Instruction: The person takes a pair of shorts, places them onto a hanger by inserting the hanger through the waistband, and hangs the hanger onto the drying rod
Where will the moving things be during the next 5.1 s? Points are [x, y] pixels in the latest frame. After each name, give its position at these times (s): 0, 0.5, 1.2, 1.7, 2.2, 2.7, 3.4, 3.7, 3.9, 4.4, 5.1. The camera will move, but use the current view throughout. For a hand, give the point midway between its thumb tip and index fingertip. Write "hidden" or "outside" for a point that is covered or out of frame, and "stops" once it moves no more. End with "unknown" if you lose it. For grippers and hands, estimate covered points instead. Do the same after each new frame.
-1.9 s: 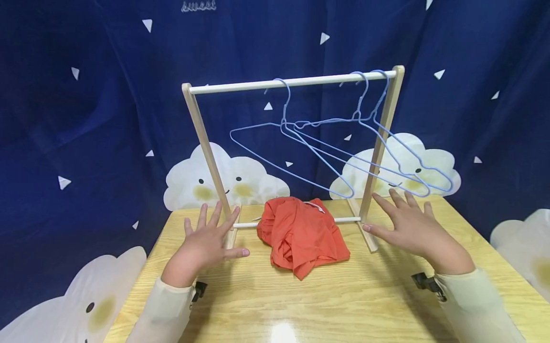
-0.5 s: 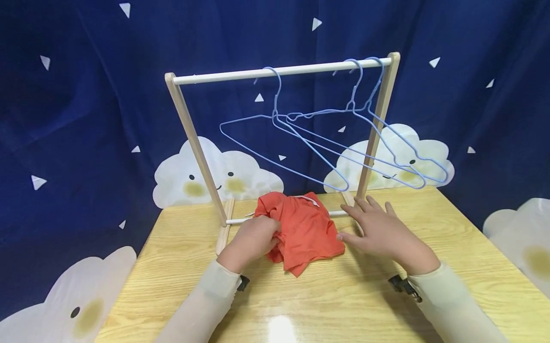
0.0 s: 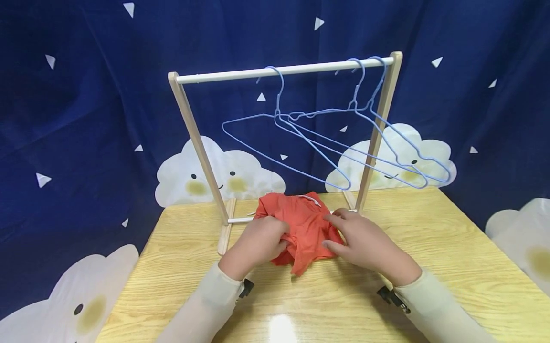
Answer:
red-orange shorts with white drawstring: [300, 231] [296, 231] [296, 228] [297, 240] [294, 242] [297, 243] [300, 243] [299, 244] [300, 245] [301, 249] [303, 255]
left hand: [284, 241] [291, 246] [300, 253] [291, 251] [280, 241] [277, 237] [268, 227] [269, 223] [273, 222] [280, 226] [290, 231]
right hand: [325, 231] [305, 243] [307, 252] [309, 248] [310, 243] [314, 239] [326, 226] [329, 226] [327, 227] [327, 241] [315, 235]

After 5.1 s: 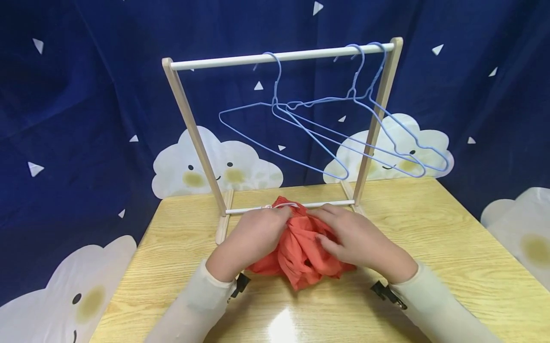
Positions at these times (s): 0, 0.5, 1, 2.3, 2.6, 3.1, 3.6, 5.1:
red-orange shorts with white drawstring: [301, 245] [300, 249] [304, 250] [323, 242] [322, 242] [320, 245] [316, 249] [312, 262]
left hand: [288, 222] [292, 228] [295, 229] [287, 229] [281, 229] [282, 232] [291, 227] [292, 229]
right hand: [313, 225] [308, 236] [314, 229] [336, 209] [335, 210] [328, 215] [320, 222] [313, 233]

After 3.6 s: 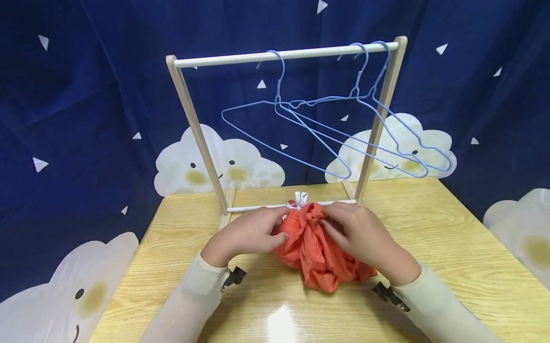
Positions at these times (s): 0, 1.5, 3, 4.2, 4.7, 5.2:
red-orange shorts with white drawstring: [318, 248] [314, 261] [313, 266] [298, 258] [288, 257] [285, 258]
left hand: [293, 226] [293, 227] [289, 228] [259, 198] [252, 193] [258, 196]
right hand: [322, 220] [315, 232] [315, 239] [328, 230] [340, 224] [334, 227]

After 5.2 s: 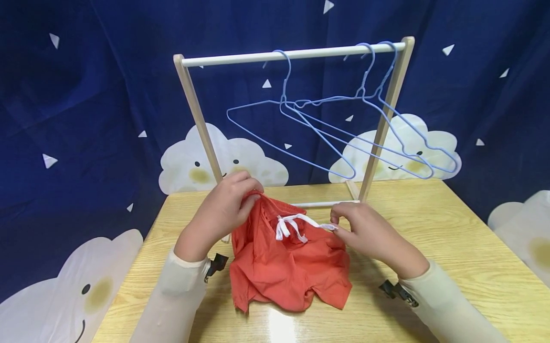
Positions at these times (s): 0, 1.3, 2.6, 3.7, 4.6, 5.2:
red-orange shorts with white drawstring: [289, 257] [291, 265] [296, 254] [299, 243] [306, 237] [308, 238]
left hand: [263, 195] [289, 215] [272, 198] [260, 184] [256, 179] [255, 177]
right hand: [339, 227] [314, 236] [336, 219] [356, 197] [367, 186] [371, 184]

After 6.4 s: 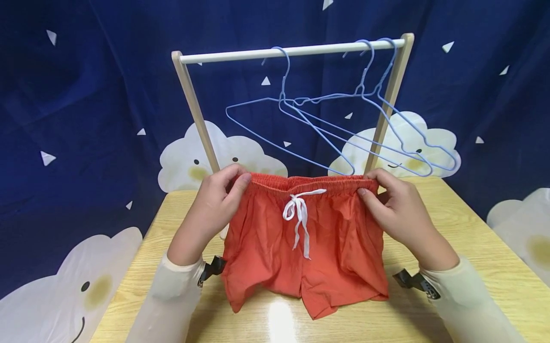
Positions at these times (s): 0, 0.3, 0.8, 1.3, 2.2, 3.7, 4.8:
red-orange shorts with white drawstring: [305, 243] [304, 245] [302, 247] [299, 250] [295, 252] [294, 258] [291, 259]
left hand: [252, 181] [250, 182] [253, 183] [253, 184] [255, 185] [263, 191] [267, 192]
right hand: [362, 189] [358, 192] [351, 199] [354, 207] [333, 224] [328, 231] [348, 155]

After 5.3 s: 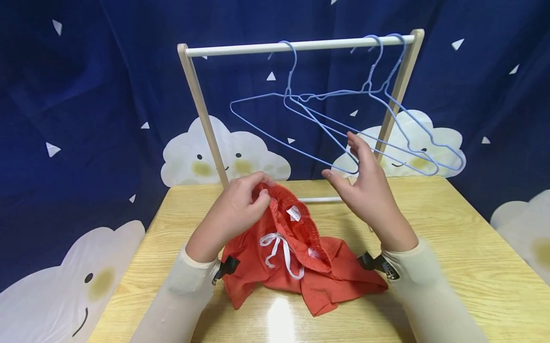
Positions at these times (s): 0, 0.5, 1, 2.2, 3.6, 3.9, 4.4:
blue wire hanger: [293, 125] [285, 124] [281, 125] [287, 120] [291, 118] [291, 125] [291, 126]
left hand: [272, 190] [275, 191] [275, 192] [276, 192] [268, 188] [266, 186] [259, 183]
right hand: [337, 151] [324, 163] [322, 174] [334, 174] [347, 176] [353, 180] [365, 177]

